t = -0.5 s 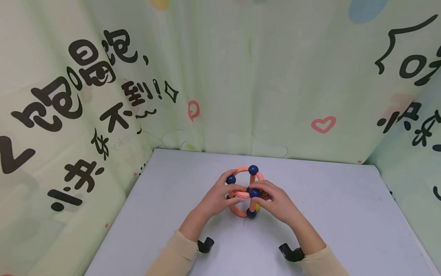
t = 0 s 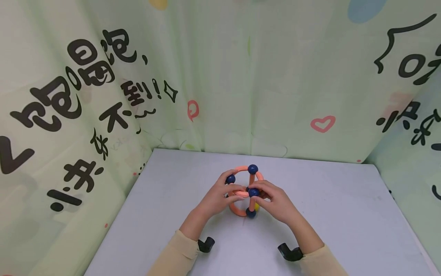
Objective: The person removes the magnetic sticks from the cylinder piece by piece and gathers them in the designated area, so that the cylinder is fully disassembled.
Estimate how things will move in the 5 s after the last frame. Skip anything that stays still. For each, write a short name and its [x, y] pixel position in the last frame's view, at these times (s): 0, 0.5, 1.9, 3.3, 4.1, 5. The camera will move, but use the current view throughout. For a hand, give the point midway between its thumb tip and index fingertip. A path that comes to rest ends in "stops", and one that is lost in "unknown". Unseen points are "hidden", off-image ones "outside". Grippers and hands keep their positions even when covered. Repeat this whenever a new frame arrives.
curved pink magnetic stick: [240, 193] [239, 193] [232, 189] [233, 191] [233, 191] [240, 195]
left hand: [249, 194] [249, 194] [245, 183] [238, 175] [239, 174] [241, 181]
right hand: [255, 192] [255, 190] [255, 189] [268, 188] [254, 208] [262, 205]

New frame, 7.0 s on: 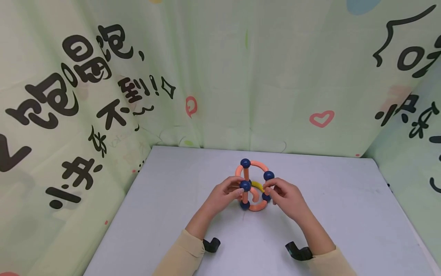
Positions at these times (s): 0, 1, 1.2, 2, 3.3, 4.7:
curved pink magnetic stick: [256, 194] [255, 191] [255, 191] [254, 191] [254, 192] [284, 197]
left hand: [250, 184] [244, 164] [249, 166] [251, 168] [252, 184] [252, 184]
right hand: [270, 187] [254, 189] [254, 188] [253, 188] [253, 188] [286, 187]

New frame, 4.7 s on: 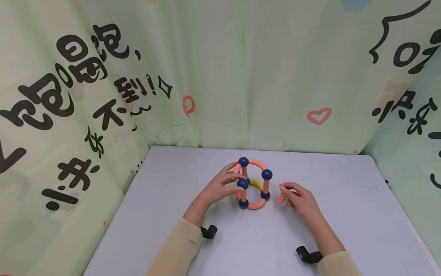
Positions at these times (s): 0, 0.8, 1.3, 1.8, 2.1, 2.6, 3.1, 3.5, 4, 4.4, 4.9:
curved pink magnetic stick: [283, 195] [294, 198] stops
left hand: [250, 182] [250, 183] [250, 183] [250, 183] [250, 182] [250, 180] [246, 167] [246, 163] [246, 163] [244, 165] [242, 168]
right hand: [284, 186] [297, 185] [296, 185] [296, 186] [296, 186] [277, 183] [268, 186] stops

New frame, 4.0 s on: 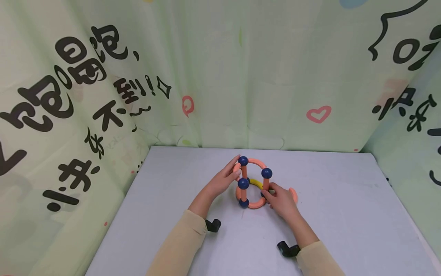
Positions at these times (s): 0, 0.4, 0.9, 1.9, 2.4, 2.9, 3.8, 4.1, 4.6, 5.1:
dark blue magnetic ball: [243, 183] [244, 186] [246, 188] [252, 190] stops
straight pink magnetic stick: [244, 194] [245, 196] [246, 199] [252, 201] stops
left hand: [246, 162] [244, 164] [242, 167] [241, 171] [242, 171] [242, 171] [249, 188] [249, 189] [248, 188] [250, 182]
right hand: [267, 187] [267, 187] [266, 186] [263, 183] [266, 184] [251, 188] stops

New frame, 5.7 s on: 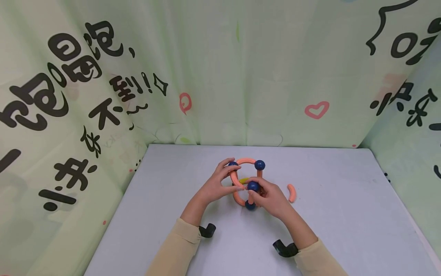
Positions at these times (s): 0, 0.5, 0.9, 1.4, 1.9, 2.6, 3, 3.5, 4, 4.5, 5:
dark blue magnetic ball: [253, 186] [252, 186] [252, 186] [252, 186] [252, 186] [253, 185] [254, 184] [274, 180] [300, 179] [303, 182] [301, 184]
left hand: [247, 177] [245, 173] [244, 171] [240, 166] stops
right hand: [252, 186] [251, 186] [251, 186] [252, 185] [251, 185] [253, 185] [254, 183] [274, 178] [302, 175] [305, 179] [303, 181]

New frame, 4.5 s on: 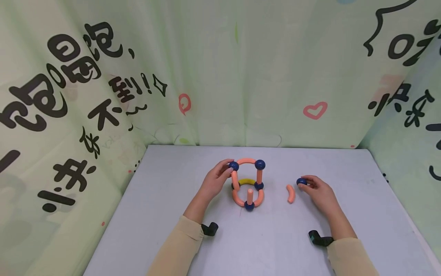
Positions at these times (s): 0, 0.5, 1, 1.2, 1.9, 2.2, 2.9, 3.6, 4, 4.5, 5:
right hand: [304, 179] [302, 181] [301, 181] [302, 180] [298, 174] [281, 181] [254, 195] [251, 199] [251, 198] stops

